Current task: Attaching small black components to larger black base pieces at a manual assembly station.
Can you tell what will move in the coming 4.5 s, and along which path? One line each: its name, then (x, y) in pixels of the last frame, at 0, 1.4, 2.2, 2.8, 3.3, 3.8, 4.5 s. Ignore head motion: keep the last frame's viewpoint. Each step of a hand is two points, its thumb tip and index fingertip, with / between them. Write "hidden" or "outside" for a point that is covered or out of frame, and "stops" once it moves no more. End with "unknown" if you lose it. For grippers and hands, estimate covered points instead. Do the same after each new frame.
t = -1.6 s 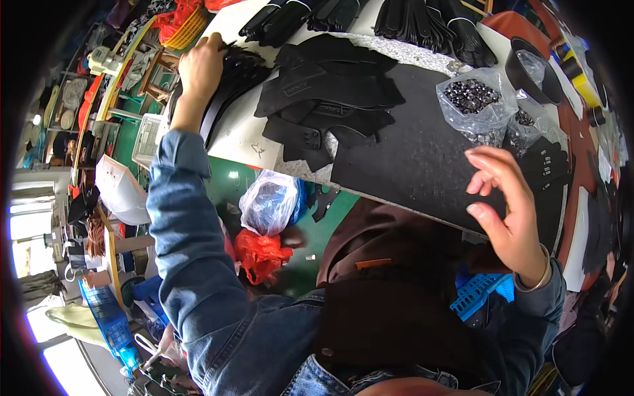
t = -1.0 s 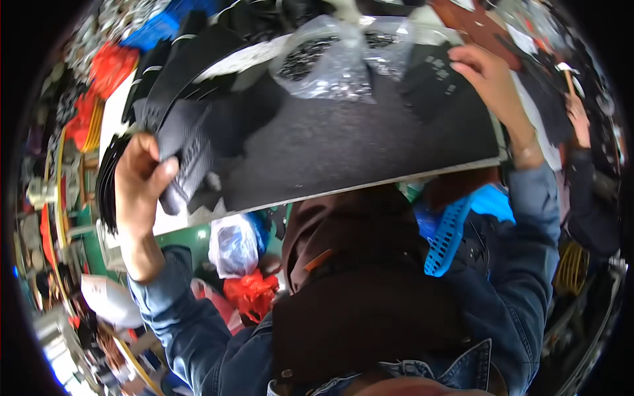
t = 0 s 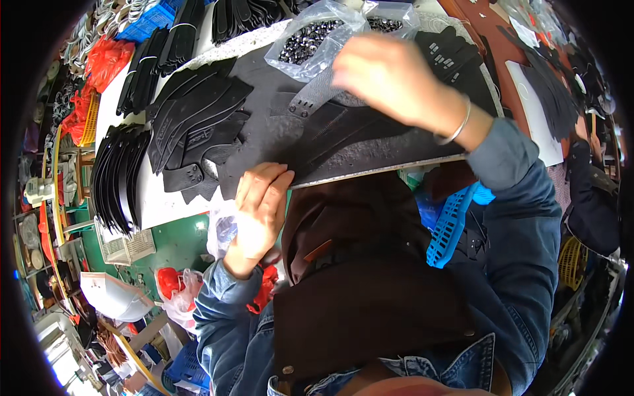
black curved leather base piece: (332, 132) (310, 158) (319, 156) (321, 159) (304, 186) (286, 184) (317, 189)
narrow black leather strap: (332, 150) (300, 168) (302, 166) (308, 171) (292, 194) (280, 188) hidden
left hand: (281, 187)/(290, 172) (308, 188)/(295, 156) (298, 174)/(281, 165) (303, 185)/(286, 174) (309, 194)/(285, 186) (284, 194)/(259, 186) (314, 195)/(299, 195)
right hand: (346, 83)/(347, 75) (323, 173)/(331, 161) (287, 131)/(294, 116) (296, 114)/(287, 110) (292, 186)/(302, 174) (315, 192)/(326, 175) (379, 24)/(382, 22)

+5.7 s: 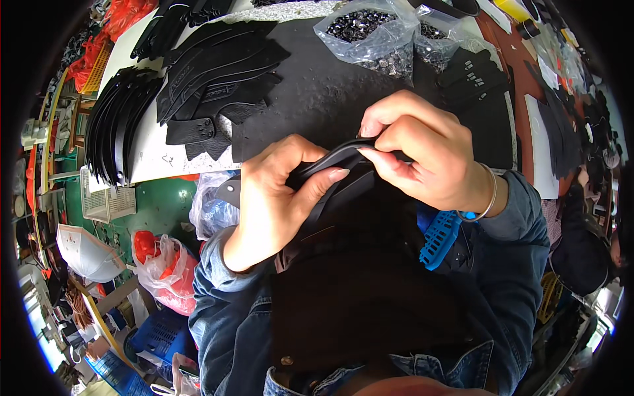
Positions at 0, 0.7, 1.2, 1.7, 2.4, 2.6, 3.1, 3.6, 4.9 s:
black curved leather base piece: (332, 161) (316, 170) (326, 179) (329, 171) (357, 190) (343, 189) (285, 157) (125, 94) hidden
narrow black leather strap: (342, 190) (329, 205) (336, 200) (339, 197) (357, 206) (348, 212) (278, 229) hidden hidden
left hand: (340, 173)/(324, 158) (327, 165)/(310, 158) (336, 170)/(321, 161) (339, 162)/(321, 156) (361, 199)/(347, 185) (360, 196)/(340, 178) (292, 145)/(261, 128) (126, 73)/(116, 72) (299, 165)/(311, 133)
right hand: (365, 151)/(387, 149) (359, 16)/(354, 11) outside/(370, 3) (349, 77)/(345, 87) (347, 170)/(360, 175) (347, 182)/(357, 171) (335, 194)/(330, 140) (392, 118)/(378, 84) (447, 76)/(428, 60)

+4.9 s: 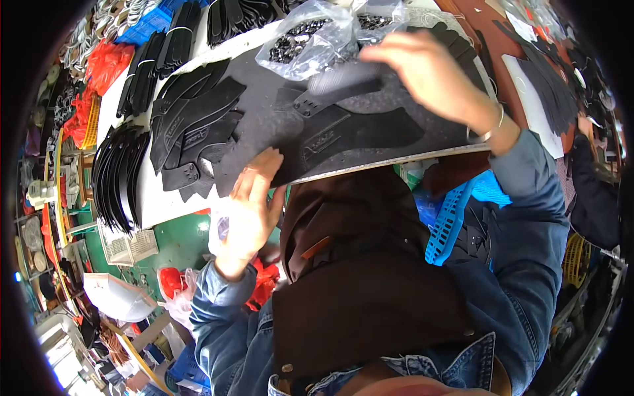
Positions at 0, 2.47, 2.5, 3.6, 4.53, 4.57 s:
black curved leather base piece: (347, 131) (332, 150) (332, 149) (305, 189) (280, 172) (292, 177)
narrow black leather strap: hidden (328, 164) (328, 164) (293, 197) (279, 174) (291, 178)
left hand: (281, 187)/(282, 157) (302, 181)/(297, 166) (303, 182)/(298, 167) (309, 194)/(288, 186) (253, 183)/(224, 164) (285, 181)/(260, 156)
right hand: (401, 63)/(375, 54) (299, 36)/(305, 24) (301, 31)/(303, 23) (292, 180)/(305, 169) (334, 158)/(342, 149) (326, 170)/(334, 161)

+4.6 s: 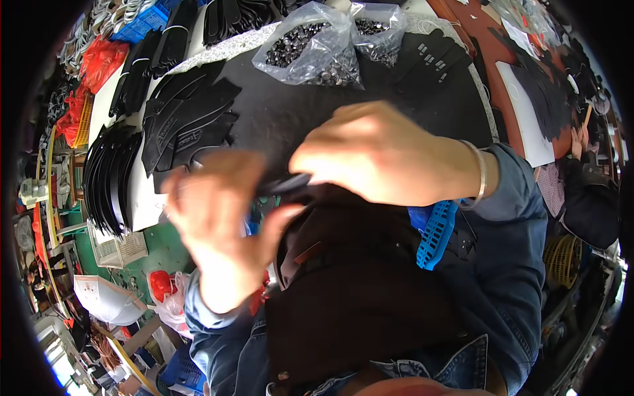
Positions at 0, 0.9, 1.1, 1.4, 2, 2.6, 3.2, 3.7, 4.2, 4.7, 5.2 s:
black curved leather base piece: (282, 185) (289, 166) (286, 167) (288, 181) (287, 190) (278, 195) (297, 212) (256, 213) (110, 162) hidden hidden
narrow black leather strap: (282, 187) (313, 216) (313, 216) (308, 209) (312, 226) (294, 207) (306, 238) (261, 268) hidden hidden hidden
black curved leather base piece: hidden hidden hidden hidden hidden hidden hidden hidden (154, 137) (163, 151) (327, 131)
left hand: (275, 189)/(250, 165) (284, 176)/(274, 172) (289, 177)/(280, 172) (297, 190)/(282, 184) (283, 179)/(265, 178) (295, 195)/(268, 189) (307, 216)/(284, 206) (251, 200)/(223, 192) (101, 142)/(94, 140) (159, 151)/(142, 152) (288, 185)/(274, 158)
right hand: (317, 178)/(326, 169) (351, 43)/(336, 41) (314, 137)/(316, 133) (314, 161)/(322, 153) (278, 142)/(284, 130) (276, 134)/(280, 127) (295, 210)/(299, 194) (271, 233)/(258, 179) (314, 148)/(286, 107) (421, 45)/(417, 32) (415, 52)/(417, 44)

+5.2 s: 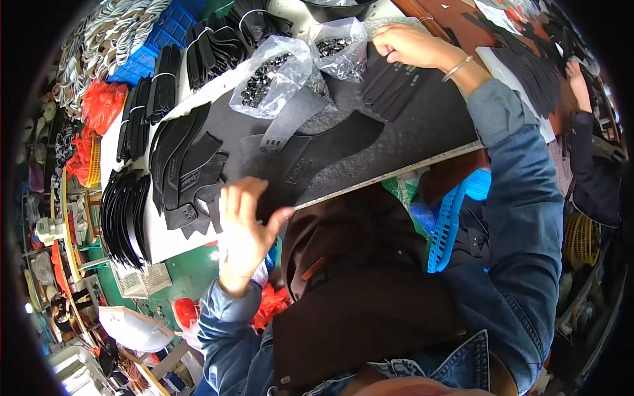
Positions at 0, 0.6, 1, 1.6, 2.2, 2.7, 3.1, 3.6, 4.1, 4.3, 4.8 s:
black curved leather base piece: (317, 150) (317, 150) (317, 150) (282, 186) (270, 199) (317, 172) (315, 172) (315, 171) (293, 204) (291, 207) (287, 212)
narrow black leather strap: (391, 64) (304, 169) (297, 171) (260, 199) (248, 209) (295, 194) (295, 193) (300, 192) (271, 220) (268, 222) (266, 225)
left hand: (283, 209)/(265, 186) (263, 223)/(266, 206) (261, 223)/(261, 207) (262, 209)/(250, 190) (263, 206)/(249, 197) (275, 216)/(256, 211) (271, 215)/(256, 211) (275, 214)/(261, 210) (283, 217)/(258, 217) (281, 218)/(257, 216) (281, 222)/(259, 219)
right hand: (389, 57)/(389, 49) (310, 61)/(314, 53) (321, 40)/(322, 37) (279, 196)/(279, 188) (261, 177)/(261, 166) (277, 67)/(274, 64) (265, 60)/(263, 61) (269, 93)/(262, 105) (258, 206)/(283, 195) (259, 219)/(278, 199) (276, 243)/(280, 213)

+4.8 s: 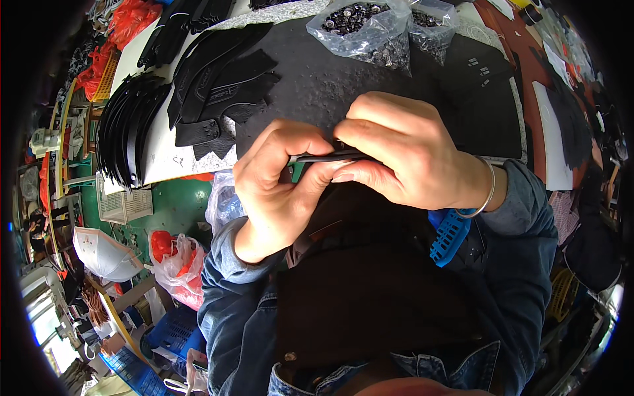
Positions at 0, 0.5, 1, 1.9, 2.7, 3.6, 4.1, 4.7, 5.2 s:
black curved leather base piece: (332, 156) (308, 133) (336, 155) (341, 152) (336, 146) (328, 162) (347, 171) (349, 179) (317, 164)
narrow black leather strap: (329, 157) (314, 132) (344, 195) (352, 195) (355, 191) (336, 187) (349, 182) (345, 230) (306, 237)
left hand: (345, 162)/(322, 149) (252, 130)/(229, 98) (332, 158)/(317, 153) (340, 157)/(320, 159) (345, 155)/(330, 148) (333, 155)/(323, 139) (347, 173)/(324, 159) (355, 184)/(338, 170) (322, 174)/(295, 158)
right hand: (335, 182)/(354, 149) (395, 123)/(402, 115) (419, 20)/(424, 20) (421, 10)/(416, 5) (363, 132)/(372, 123) (362, 13)/(361, 16) (345, 152)/(347, 150) (350, 194)/(357, 165) (311, 182)/(315, 147)

